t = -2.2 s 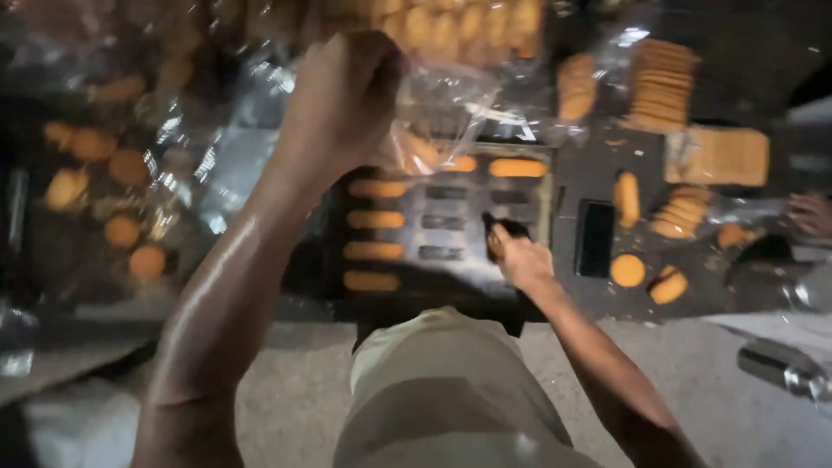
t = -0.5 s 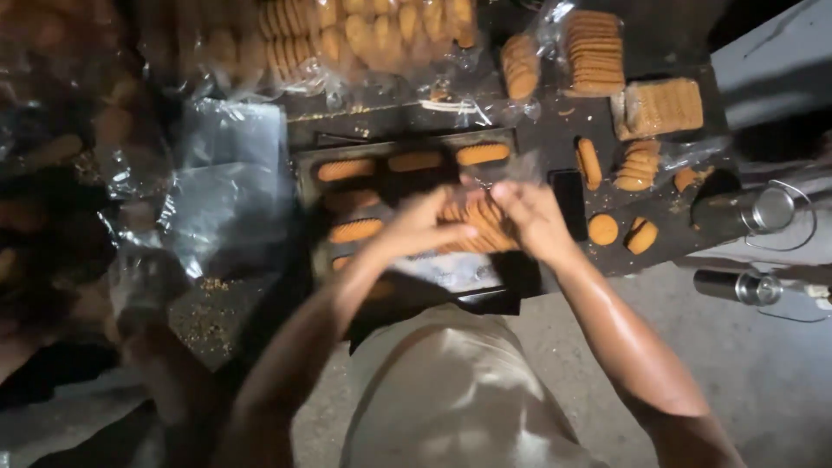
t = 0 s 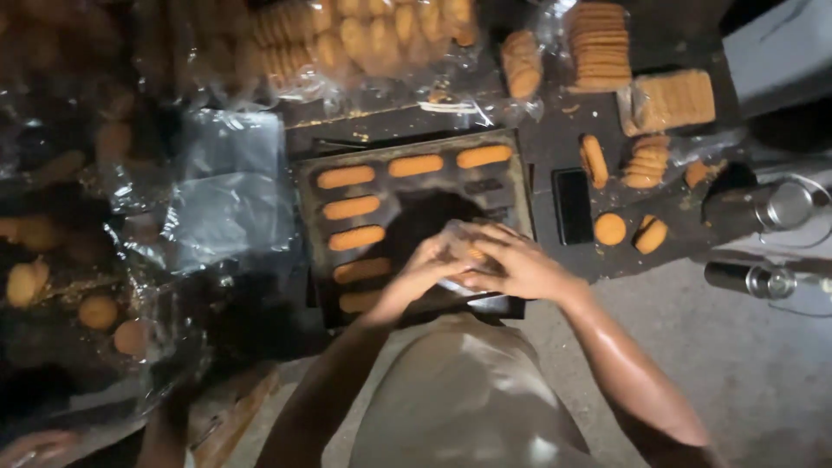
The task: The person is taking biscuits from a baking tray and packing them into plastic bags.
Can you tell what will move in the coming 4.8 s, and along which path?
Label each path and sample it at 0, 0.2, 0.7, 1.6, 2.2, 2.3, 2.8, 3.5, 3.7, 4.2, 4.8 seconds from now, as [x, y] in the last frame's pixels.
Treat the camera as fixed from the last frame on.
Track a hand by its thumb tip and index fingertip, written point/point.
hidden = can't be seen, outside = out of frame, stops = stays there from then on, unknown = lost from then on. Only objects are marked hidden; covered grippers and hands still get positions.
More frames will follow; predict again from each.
clear plastic bag filled with biscuits: [471, 254] [487, 261] [474, 264] [479, 259] [597, 34] [585, 32] [609, 38] stops
small stack of ridged biscuits: [473, 254] [483, 266] [473, 271] [475, 264] hidden hidden hidden hidden hidden hidden hidden
clear plastic bag: hidden hidden hidden hidden hidden hidden hidden [241, 167] [220, 163] [334, 218] [433, 261]
left hand: [465, 269]/[471, 255] [468, 268]/[470, 246] [448, 247]/[436, 252] [468, 250]/[464, 242] [566, 3]/[555, 15] outside/[547, 13] [600, 32]/[580, 36] [246, 193]/[236, 188] [216, 183]/[220, 177] [305, 207]/[325, 205] [366, 227]/[392, 215]
right hand: [468, 282]/[469, 249] [518, 274]/[520, 257] [504, 253]/[517, 252] [513, 250]/[513, 258] [669, 280]/[656, 278] [662, 297]/[652, 293] [625, 286]/[614, 288] [519, 249]/[514, 249] [511, 243]/[513, 239] [444, 247]/[441, 201] [465, 224]/[476, 236]

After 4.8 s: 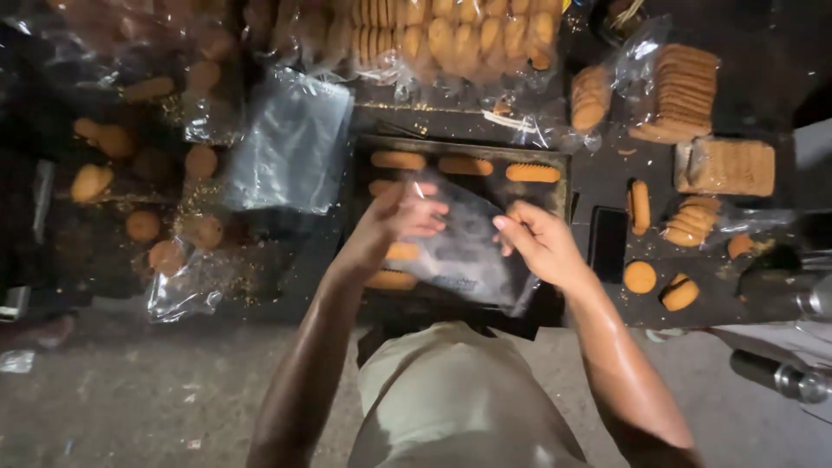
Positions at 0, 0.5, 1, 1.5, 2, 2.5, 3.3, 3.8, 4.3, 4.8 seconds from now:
clear plastic bag: [462, 247] [482, 182] [487, 243] [454, 204] [403, 289] [280, 306] [275, 283] [286, 287] [302, 263] [397, 231]
bunch of five oblong biscuits: [397, 247] [397, 247] [397, 247] [397, 247] [397, 247] [396, 254] [390, 225] [395, 188] [486, 209] [508, 213]
left hand: [409, 195]/[435, 193] [446, 210]/[444, 213] [477, 222]/[474, 202] [471, 268]/[483, 235] [393, 266]/[385, 259] [242, 308]/[236, 323] [245, 285]/[240, 293] [252, 293]/[248, 302] [273, 260]/[265, 266] [349, 236]/[347, 221]
right hand: [501, 219]/[509, 235] [466, 243]/[477, 223] [517, 249]/[508, 235] [461, 211]/[459, 198] [410, 292]/[409, 284] [393, 285]/[380, 275] [391, 249]/[381, 235] [398, 201]/[394, 185] [480, 223]/[491, 205] [510, 226]/[522, 211]

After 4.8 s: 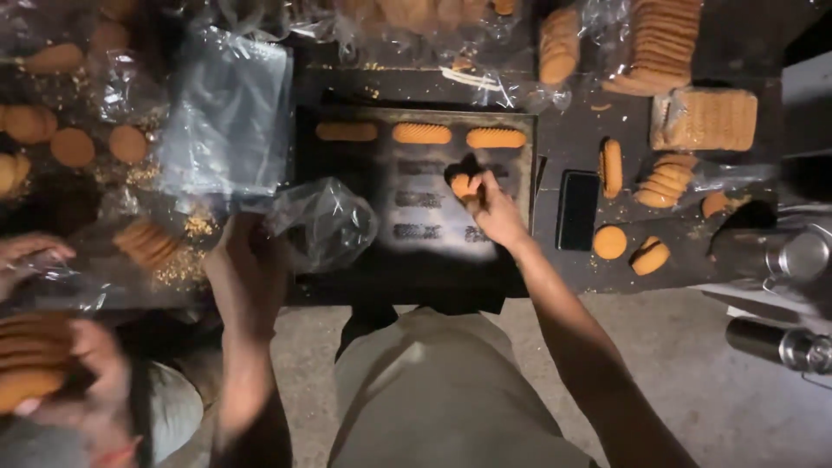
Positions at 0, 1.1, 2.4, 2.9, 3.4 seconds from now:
clear plastic bag: [325, 225] [368, 201] [446, 221] [435, 209] [423, 207]
bunch of five oblong biscuits: [464, 185] [423, 223] [437, 189] hidden hidden
left hand: [269, 236]/[264, 219] [347, 169]/[329, 172] [477, 297]/[496, 269] [467, 233]/[483, 198] [429, 213]/[431, 207]
right hand: [465, 200]/[478, 183] [433, 240]/[422, 214] [416, 206]/[442, 184] [439, 215]/[438, 192] [473, 240]/[472, 234]

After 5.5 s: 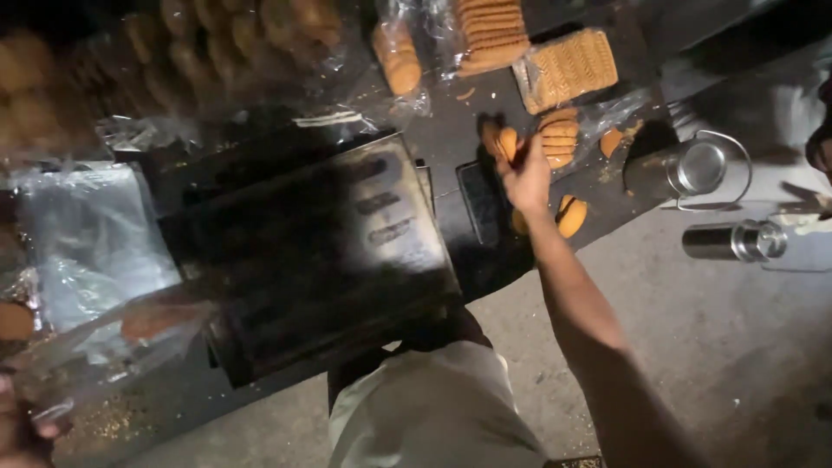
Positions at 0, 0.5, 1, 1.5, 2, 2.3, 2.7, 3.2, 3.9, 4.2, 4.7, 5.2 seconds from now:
clear plastic bag: hidden [250, 283] [228, 237] [184, 284] [213, 292] [209, 309] [212, 304] [170, 310] [196, 274] [209, 238] [197, 250] [272, 237]
bunch of five oblong biscuits: hidden [257, 282] [242, 292] [224, 305] [205, 318] hidden hidden hidden hidden hidden hidden hidden
bunch of oblong ridged biscuits: [507, 143] [493, 134] [378, 259] [379, 254] [388, 297] [384, 247] [375, 243] [179, 298] hidden hidden hidden hidden
right hand: [501, 155]/[522, 145] [485, 152]/[514, 133] [375, 274]/[391, 255] [377, 277]/[415, 232] [385, 253]/[354, 238] [403, 253]/[389, 234] [389, 246]/[363, 238] [188, 308]/[157, 272] [235, 242]/[197, 191] [254, 221]/[226, 183] [219, 255]/[192, 227] [258, 241]/[264, 223]

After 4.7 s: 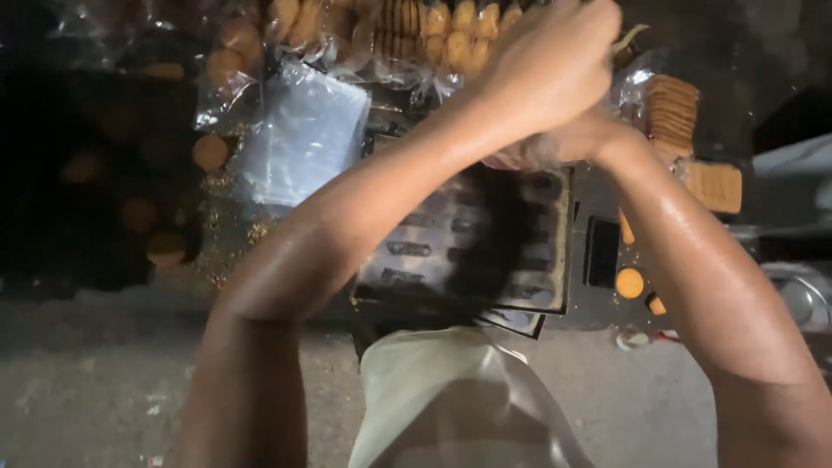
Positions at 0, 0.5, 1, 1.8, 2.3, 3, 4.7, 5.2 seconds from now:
clear plastic bag: [526, 146] [600, 157] [556, 177] outside outside outside hidden hidden
bunch of five oblong biscuits: hidden hidden [526, 177] outside outside outside hidden hidden
bunch of oblong ridged biscuits: hidden hidden [526, 177] outside outside outside hidden hidden
left hand: [581, 53]/[592, 44] [605, 91]/[610, 102] [545, 124]/[537, 135] outside outside outside unknown
right hand: [512, 162]/[495, 137] [565, 161]/[563, 154] [623, 227]/[627, 218] [556, 250]/[581, 240] [340, 297]/[346, 276] outside outside outside

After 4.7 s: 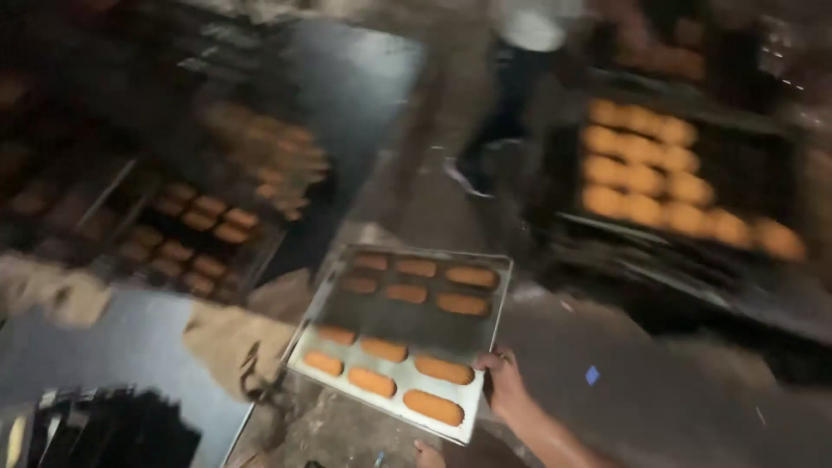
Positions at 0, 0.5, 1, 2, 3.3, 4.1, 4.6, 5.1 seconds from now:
silver baking tray with oblong biscuits: [400, 338] [663, 374] outside outside outside stops
bunch of three oblong biscuits: [445, 371] outside outside outside outside outside outside outside
right hand: [479, 362]/[480, 355] outside outside outside outside outside outside outside

